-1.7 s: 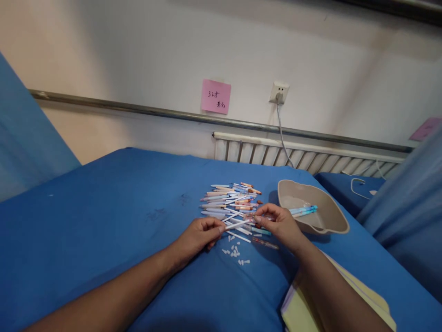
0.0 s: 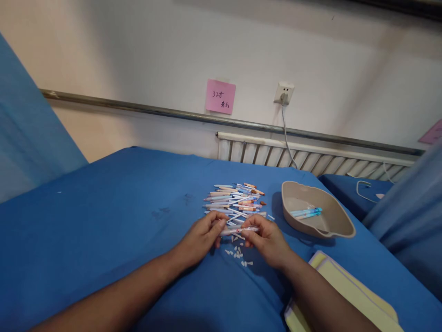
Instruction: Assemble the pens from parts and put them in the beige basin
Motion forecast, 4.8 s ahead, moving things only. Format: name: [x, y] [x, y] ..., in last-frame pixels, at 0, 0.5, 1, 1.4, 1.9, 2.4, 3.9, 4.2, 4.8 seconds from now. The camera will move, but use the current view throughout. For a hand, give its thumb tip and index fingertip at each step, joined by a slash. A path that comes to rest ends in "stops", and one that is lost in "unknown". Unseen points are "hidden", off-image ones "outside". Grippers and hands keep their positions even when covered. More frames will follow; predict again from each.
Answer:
left hand: [229, 225]/[230, 223] [231, 228]/[226, 234] [229, 227]/[220, 243] [230, 231]/[222, 232] [228, 233]/[222, 227] [229, 233]/[220, 233] [227, 226]/[225, 225] [229, 232]/[222, 232] [235, 242]/[231, 242]
right hand: [242, 232]/[244, 230] [243, 236]/[242, 236] [244, 234]/[242, 233] [242, 234]/[239, 235] [243, 235]/[240, 235] [242, 239]/[239, 241] [242, 236]/[239, 237] [241, 238]/[239, 237] [245, 224]/[247, 226]

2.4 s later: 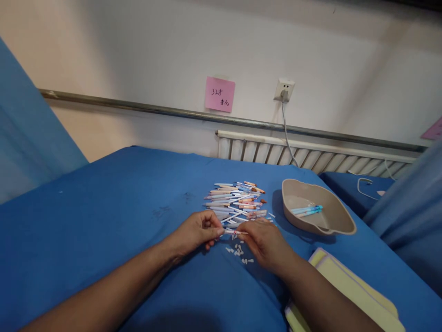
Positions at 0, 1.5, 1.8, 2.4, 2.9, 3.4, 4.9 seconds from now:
grey pen barrel with refill: [225, 231] [225, 228] [227, 229] [233, 232] [235, 235] [235, 233] [302, 211]
pink pen top: [241, 232] [242, 232] [244, 232] [250, 219] [251, 218] [254, 215] hidden
left hand: [229, 231]/[219, 231] [227, 224]/[225, 223] [228, 230]/[222, 229] [235, 240]/[230, 240] [237, 241]/[232, 243] [233, 232]/[231, 241] [233, 229]/[232, 227]
right hand: [242, 237]/[239, 238] [242, 234]/[239, 235] [240, 235]/[239, 235] [244, 222]/[247, 224] [248, 215]/[250, 225] [261, 207]/[256, 219] [317, 203]/[321, 209]

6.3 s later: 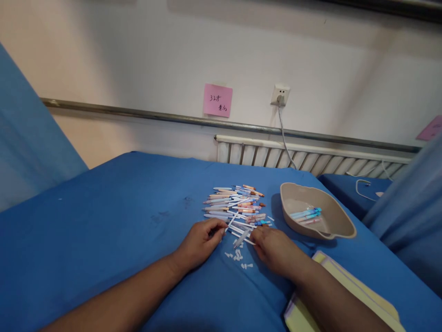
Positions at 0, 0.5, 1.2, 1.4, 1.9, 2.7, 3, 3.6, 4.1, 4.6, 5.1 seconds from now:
white ink refill: hidden [266, 223] [265, 223] [266, 224] [262, 227] [263, 225] [263, 223] [267, 221] [263, 224] [251, 233] [246, 243]
pale blue pen barrel: hidden [198, 230] [198, 230] [198, 230] [198, 230] [206, 235] [210, 237] [233, 235] [234, 238] [233, 248] [232, 256]
left hand: [225, 231]/[230, 231] [234, 239]/[242, 235] [235, 233]/[235, 237] [236, 233]/[233, 234] [239, 240]/[235, 235] [231, 232]/[228, 223] [209, 240]/[210, 236] [232, 239]/[229, 241] [233, 240]/[230, 243] [240, 244]/[236, 246] [241, 248]/[242, 250]
right hand: [258, 245]/[254, 246] [269, 222]/[268, 226] [256, 225]/[256, 232] [256, 222]/[257, 229] [252, 227]/[254, 234] [253, 229]/[251, 234] [255, 225]/[254, 229] [256, 223]/[255, 227] [254, 226]/[253, 231] [262, 219]/[260, 221] [248, 230]/[249, 239]

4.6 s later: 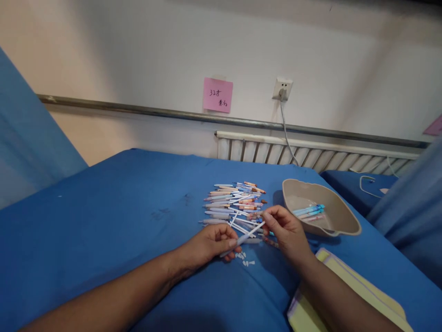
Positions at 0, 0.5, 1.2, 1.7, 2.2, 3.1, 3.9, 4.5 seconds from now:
white ink refill: [253, 231] [247, 240] [252, 232] [264, 217] [266, 216] [261, 220] [258, 224] [262, 223]
pale blue pen barrel: [234, 246] [232, 254] [231, 257] [236, 237] [221, 234] hidden hidden hidden
grey pen barrel: hidden hidden hidden hidden hidden [222, 221] [222, 221] [235, 252]
left hand: [241, 242]/[237, 244] [242, 246]/[243, 247] [241, 248]/[243, 248] [239, 240]/[238, 240] [237, 234]/[231, 236] [226, 239]/[222, 245] [220, 242]/[214, 249] [233, 256]/[234, 256]
right hand: [264, 216]/[262, 218] [249, 228]/[251, 236] [255, 222]/[251, 219] [261, 215]/[256, 220] [264, 212]/[259, 218] [257, 216]/[255, 223] [254, 220]/[252, 227] [257, 218]/[256, 225]

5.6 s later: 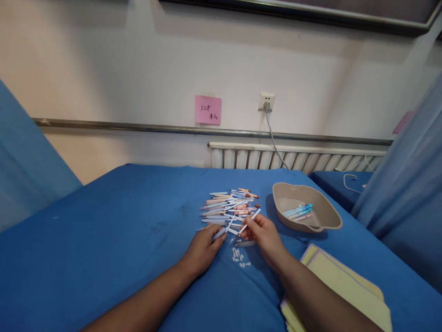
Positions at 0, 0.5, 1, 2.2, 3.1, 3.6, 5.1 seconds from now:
white ink refill: [249, 222] [248, 222] [249, 222] [243, 230] [250, 222] [246, 226] [224, 223]
grey pen barrel: [219, 234] [214, 233] [217, 237] [215, 237] [226, 242] [225, 243] [212, 246]
left hand: [227, 236]/[228, 239] [229, 237]/[227, 238] [232, 240]/[229, 242] [230, 240]/[227, 238] [233, 243]/[232, 256] [233, 246]/[232, 257] [218, 228]/[228, 233]
right hand: [246, 216]/[244, 224] [245, 219]/[244, 223] [245, 220]/[245, 224] [236, 229]/[238, 234] [245, 220]/[246, 225] [240, 225]/[240, 231] [251, 217]/[251, 226]

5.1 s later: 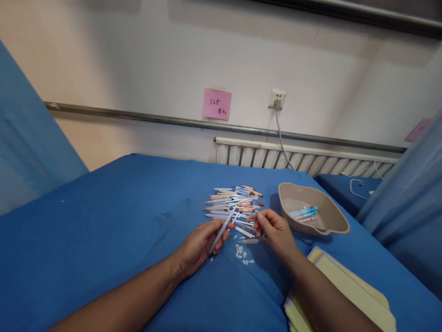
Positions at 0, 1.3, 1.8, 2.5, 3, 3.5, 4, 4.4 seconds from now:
pink pen top: hidden hidden [262, 229] [269, 218] [266, 220] [254, 232] stops
white ink refill: [229, 218] [228, 219] [231, 219] [242, 232] [243, 234] [240, 241] [240, 243] hidden
grey pen barrel: [218, 240] [219, 242] [219, 243] [229, 240] [231, 242] [231, 247] stops
left hand: [224, 222]/[234, 228] [227, 226]/[231, 227] [230, 229]/[233, 231] [237, 241]/[239, 241] [238, 243]/[239, 243] [240, 247]/[241, 244] [240, 249]/[240, 246] [240, 250]/[240, 248]
right hand: [258, 213]/[257, 223] [268, 238]/[272, 242] [258, 229]/[256, 231] [265, 216]/[268, 222] [263, 217]/[266, 222] [247, 234]/[251, 236] [247, 236]/[252, 239] [247, 238]/[252, 240]

